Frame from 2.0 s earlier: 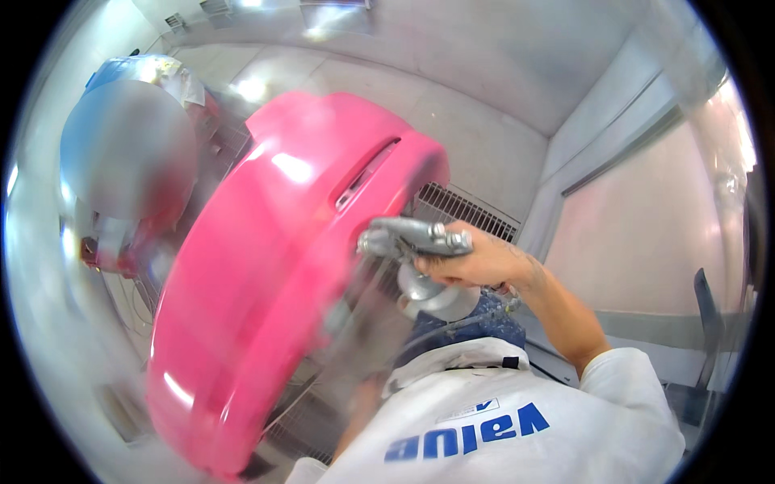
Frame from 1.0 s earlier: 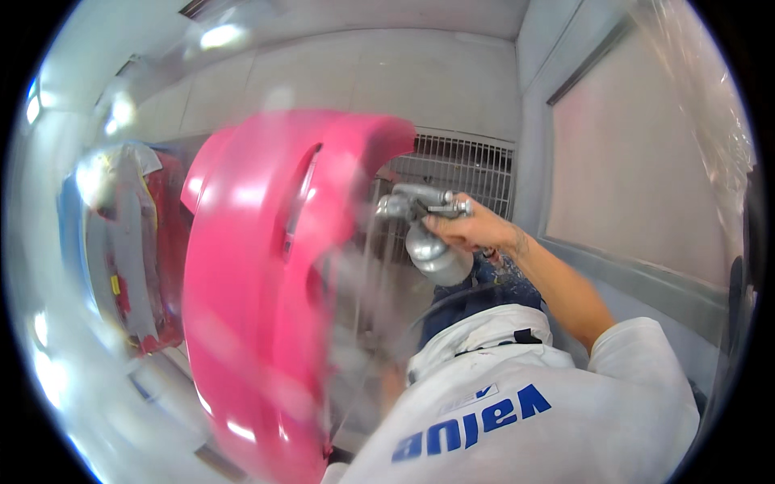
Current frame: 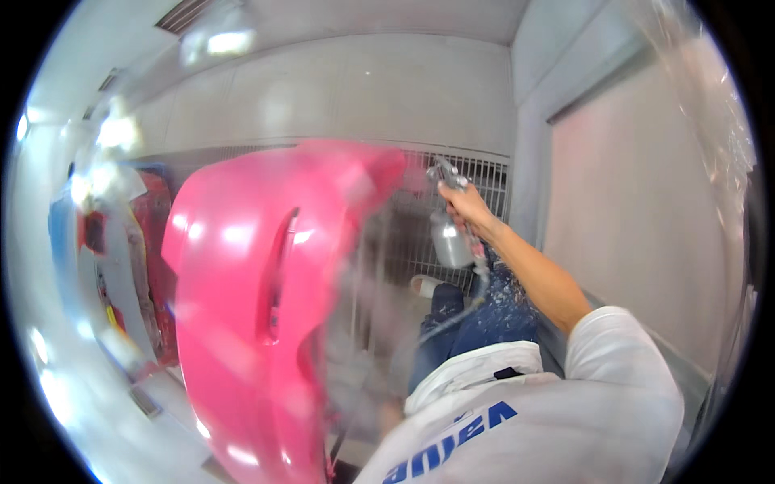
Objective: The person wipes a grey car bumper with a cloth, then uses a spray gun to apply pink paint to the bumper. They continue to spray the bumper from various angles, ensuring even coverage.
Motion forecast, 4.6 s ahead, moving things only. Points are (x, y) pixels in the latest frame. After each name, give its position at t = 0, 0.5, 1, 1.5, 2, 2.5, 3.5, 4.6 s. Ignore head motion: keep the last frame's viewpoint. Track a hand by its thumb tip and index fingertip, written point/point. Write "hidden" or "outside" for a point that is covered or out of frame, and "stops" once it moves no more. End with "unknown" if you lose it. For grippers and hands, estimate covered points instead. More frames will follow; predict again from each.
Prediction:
silver spray gun with paint cup: (448, 208) (411, 154) (423, 78) (325, 82) (385, 99) (318, 116) (342, 120) (357, 89)
grey air hose: (448, 323) (473, 256) (501, 140) (439, 77) (451, 68) (398, 83) (412, 98) (429, 55)
left hand: (400, 393)/(399, 398) (487, 322)/(478, 325) (540, 238)/(537, 247) (542, 111)/(543, 120) (516, 87)/(526, 97) (478, 89)/(488, 99) (477, 113)/(485, 122) (513, 93)/(520, 101)
right hand: (441, 185)/(446, 200) (407, 152)/(432, 161) (403, 80)/(423, 79) (322, 81)/(333, 84) (390, 95)/(390, 95) (307, 119)/(316, 111) (336, 120)/(343, 113) (354, 92)/(362, 90)

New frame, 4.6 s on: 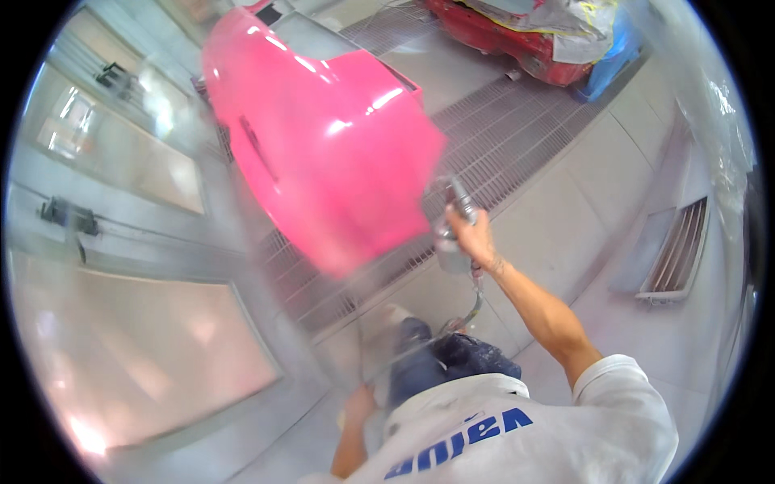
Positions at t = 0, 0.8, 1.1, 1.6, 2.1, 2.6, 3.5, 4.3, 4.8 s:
silver spray gun with paint cup: (451, 218) (396, 215) (329, 214) (441, 131) (342, 52) (382, 131) (498, 177) (482, 155) (416, 184)
grey air hose: (458, 327) (458, 339) (435, 334) (470, 300) (437, 202) (492, 233) (464, 323) (513, 273) (438, 244)
small yellowish cloth: hidden hidden hidden hidden (327, 378) (328, 375) (316, 411) (407, 383) (416, 314)
left hand: (379, 388)/(369, 390) (356, 404)/(347, 399) (352, 397)/(344, 391) (358, 379)/(347, 377) (375, 349)/(363, 351) (382, 345)/(370, 344) (354, 383)/(347, 376) (440, 354)/(431, 354) (442, 285)/(433, 292)
right hand: (447, 211)/(449, 224) (382, 219)/(391, 239) (306, 203)/(311, 204) (429, 119)/(438, 136) (309, 50)/(327, 55) (387, 145)/(390, 139) (511, 146)/(512, 167) (485, 139)/(493, 153) (437, 193)/(434, 182)

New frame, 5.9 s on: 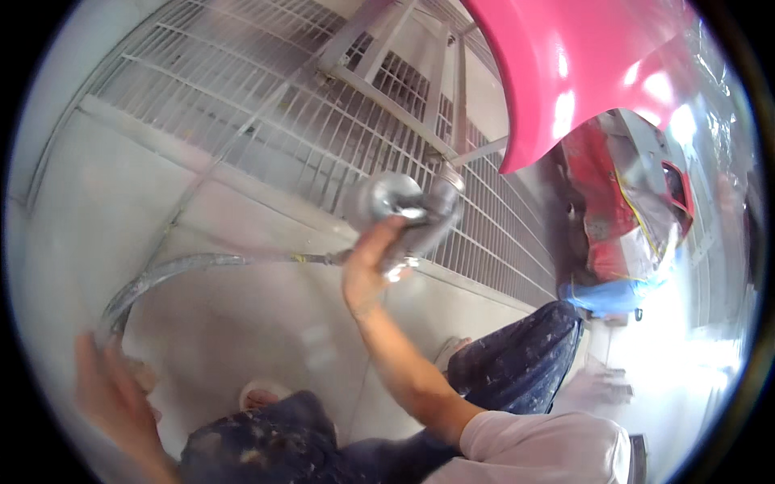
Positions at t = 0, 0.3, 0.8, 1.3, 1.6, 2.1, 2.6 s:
silver spray gun with paint cup: (412, 215) (434, 231) (313, 53) (709, 287) hidden hidden hidden
grey air hose: (206, 260) (220, 264) (172, 372) hidden hidden hidden hidden
small yellowish cloth: (143, 378) (156, 384) (147, 438) hidden hidden hidden hidden
left hand: (103, 344)/(90, 328) (119, 358)/(115, 352) (106, 422)/(112, 424) unknown
right hand: (385, 220)/(385, 226) (430, 225)/(412, 236) (256, 94)/(289, 67) (734, 300)/(666, 368) unknown

